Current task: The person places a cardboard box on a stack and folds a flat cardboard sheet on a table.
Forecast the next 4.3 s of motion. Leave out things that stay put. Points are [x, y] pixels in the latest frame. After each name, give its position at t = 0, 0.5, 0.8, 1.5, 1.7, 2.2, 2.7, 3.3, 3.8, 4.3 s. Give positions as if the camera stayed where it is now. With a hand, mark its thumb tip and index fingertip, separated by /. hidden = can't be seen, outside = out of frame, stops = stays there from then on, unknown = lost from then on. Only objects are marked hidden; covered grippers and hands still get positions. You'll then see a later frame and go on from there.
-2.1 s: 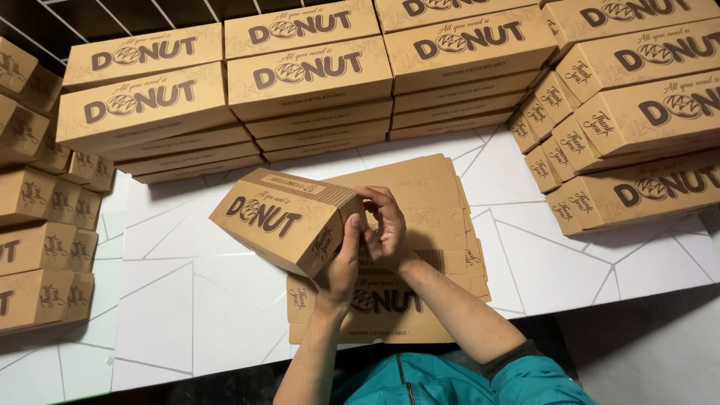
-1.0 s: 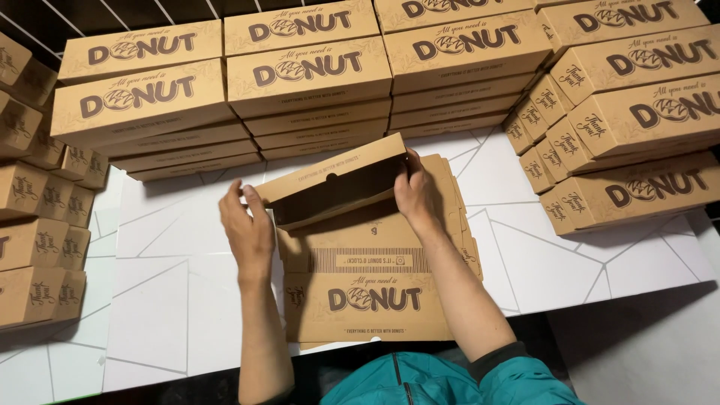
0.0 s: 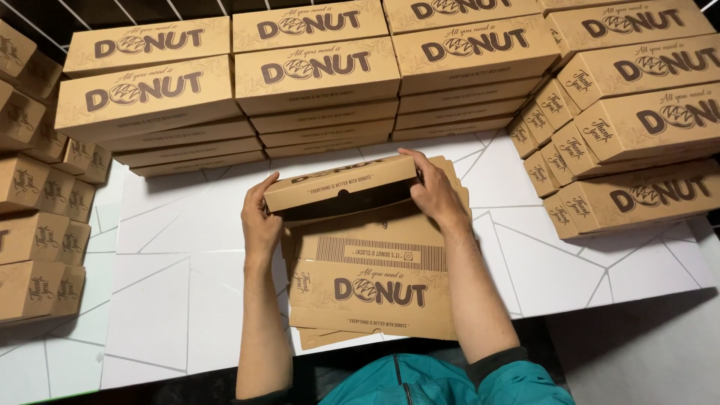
brown cardboard donut box: [342, 191] [346, 188] [345, 184] [341, 174] [341, 170] [340, 165] [347, 170] [344, 172] [343, 171] [337, 174]
left hand: [279, 206]/[273, 176] [289, 223]/[277, 173] [293, 227]/[270, 170] [265, 192]/[272, 178] [265, 193]/[272, 174] [269, 191]/[270, 168] [275, 195]/[275, 170] [271, 205]/[271, 176] [270, 202]/[271, 174] [252, 195]/[269, 177]
right hand: [417, 188]/[399, 151] [413, 193]/[400, 150] [391, 194]/[404, 143] [403, 178]/[412, 132] [407, 171]/[421, 145] [416, 166]/[423, 154] [416, 158]/[423, 155] [423, 154]/[420, 159] [424, 155]/[421, 161] [418, 160]/[416, 162]

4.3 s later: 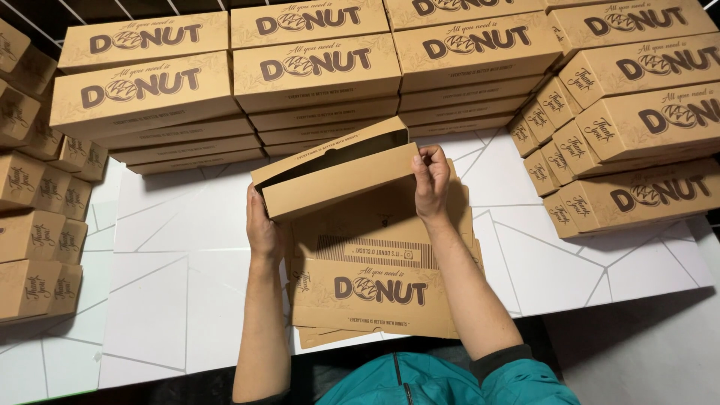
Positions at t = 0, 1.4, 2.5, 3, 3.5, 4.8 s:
brown cardboard donut box: [336, 170] [342, 177] [334, 173] [338, 180] [341, 179] [352, 189]
left hand: [250, 191]/[268, 172] [251, 196]/[277, 181] [238, 192]/[271, 188] [235, 212]/[272, 188] [287, 206]/[276, 185] [308, 222]/[276, 179]
right hand: [418, 155]/[416, 158] [419, 158]/[419, 160] [418, 159]/[415, 159] [418, 156]/[415, 150] [418, 159]/[415, 148] [431, 167]/[414, 159]

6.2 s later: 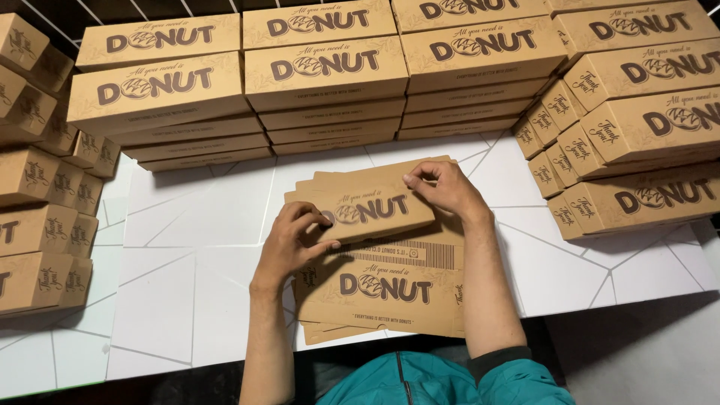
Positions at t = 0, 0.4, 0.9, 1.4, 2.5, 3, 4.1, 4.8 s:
brown cardboard donut box: [360, 209] [365, 210] [367, 215] [372, 223] [368, 202] [372, 202] [385, 237] [411, 217]
left hand: [338, 244]/[328, 227] [355, 228]/[354, 200] [319, 234]/[277, 200] [372, 251]/[372, 214] [364, 231]/[363, 208] [311, 235]/[290, 195] [319, 273]/[327, 253] [346, 279]/[318, 242]
right hand: [408, 180]/[406, 184] [361, 238]/[359, 205] [425, 227]/[449, 179] [376, 253]/[371, 215] [366, 239]/[365, 216] [419, 219]/[457, 168] [443, 238]/[458, 215] [465, 228]/[482, 205]

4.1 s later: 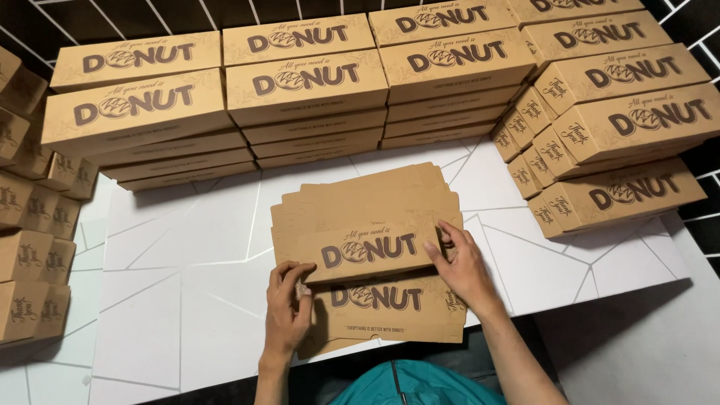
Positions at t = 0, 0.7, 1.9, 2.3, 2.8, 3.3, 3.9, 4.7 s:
brown cardboard donut box: [369, 247] [392, 226] [639, 186] [640, 179] stops
flat cardboard donut box sheet: [371, 256] [371, 256] [371, 256] [371, 256] [371, 256] [371, 250] [376, 251] [369, 226]
left hand: [306, 288]/[312, 267] [333, 291]/[304, 256] [260, 281]/[238, 258] [261, 281]/[239, 258] [311, 314]/[294, 266] [340, 348]/[315, 278] [320, 320]/[311, 287] [291, 203]/[264, 176]
right hand: [427, 245]/[440, 222] [447, 234]/[462, 210] outside [641, 221]/[663, 194] [495, 280]/[507, 233] [428, 332]/[424, 272] [463, 308]/[458, 282] [452, 170]/[472, 136]

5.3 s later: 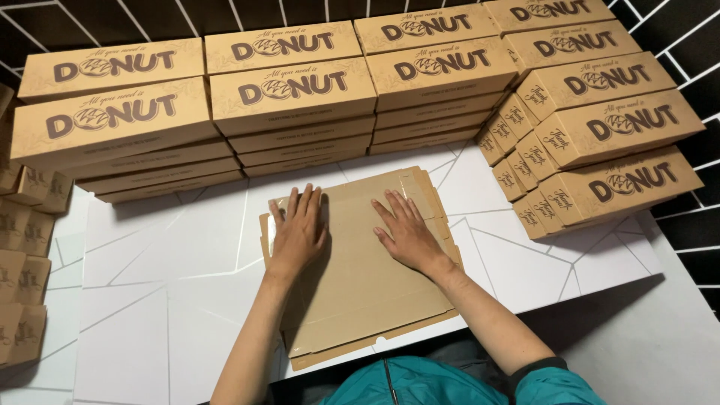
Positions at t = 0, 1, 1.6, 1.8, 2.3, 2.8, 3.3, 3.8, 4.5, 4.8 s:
left hand: [321, 231]/[319, 190] [317, 224]/[329, 204] [339, 232]/[336, 204] [325, 236]/[325, 207] [334, 233]/[332, 203] [311, 235]/[300, 205] [293, 233]/[291, 207] [279, 221]/[268, 196] [367, 353]/[351, 298] [369, 340]/[352, 305]
right hand: [373, 229]/[371, 204] [368, 230]/[370, 205] [332, 227]/[334, 201] [350, 221]/[356, 195] [344, 236]/[341, 203] [367, 211]/[388, 184] [387, 208]/[389, 184] [397, 200]/[400, 173] [382, 309]/[378, 277] [395, 328]/[382, 290]

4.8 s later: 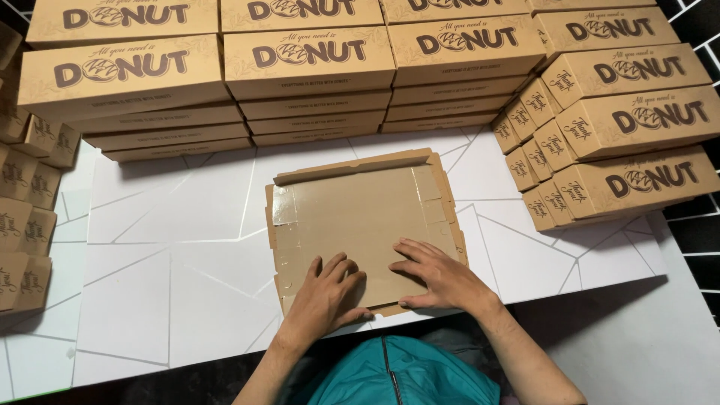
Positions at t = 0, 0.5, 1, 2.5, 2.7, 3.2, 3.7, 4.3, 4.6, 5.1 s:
flat cardboard donut box sheet: [361, 239] [363, 230] [364, 224] [362, 215] [366, 220] [368, 221] [368, 216] [365, 229] [365, 236] [366, 236]
left hand: [375, 314]/[360, 279] [351, 266]/[360, 260] [329, 301]/[316, 265] [311, 240]/[319, 217] [366, 257]/[360, 223] [363, 253]/[352, 221] [339, 257]/[324, 213] [336, 288]/[338, 283] [348, 297]/[337, 296] [363, 301]/[358, 263]
right hand: [401, 304]/[391, 267] [403, 268]/[384, 247] [414, 272]/[429, 233] [408, 208]/[399, 198] [367, 249]/[366, 216] [381, 247]/[381, 216] [403, 247]/[408, 199] [431, 265]/[427, 256] [414, 294]/[422, 271] [393, 294]/[396, 250]

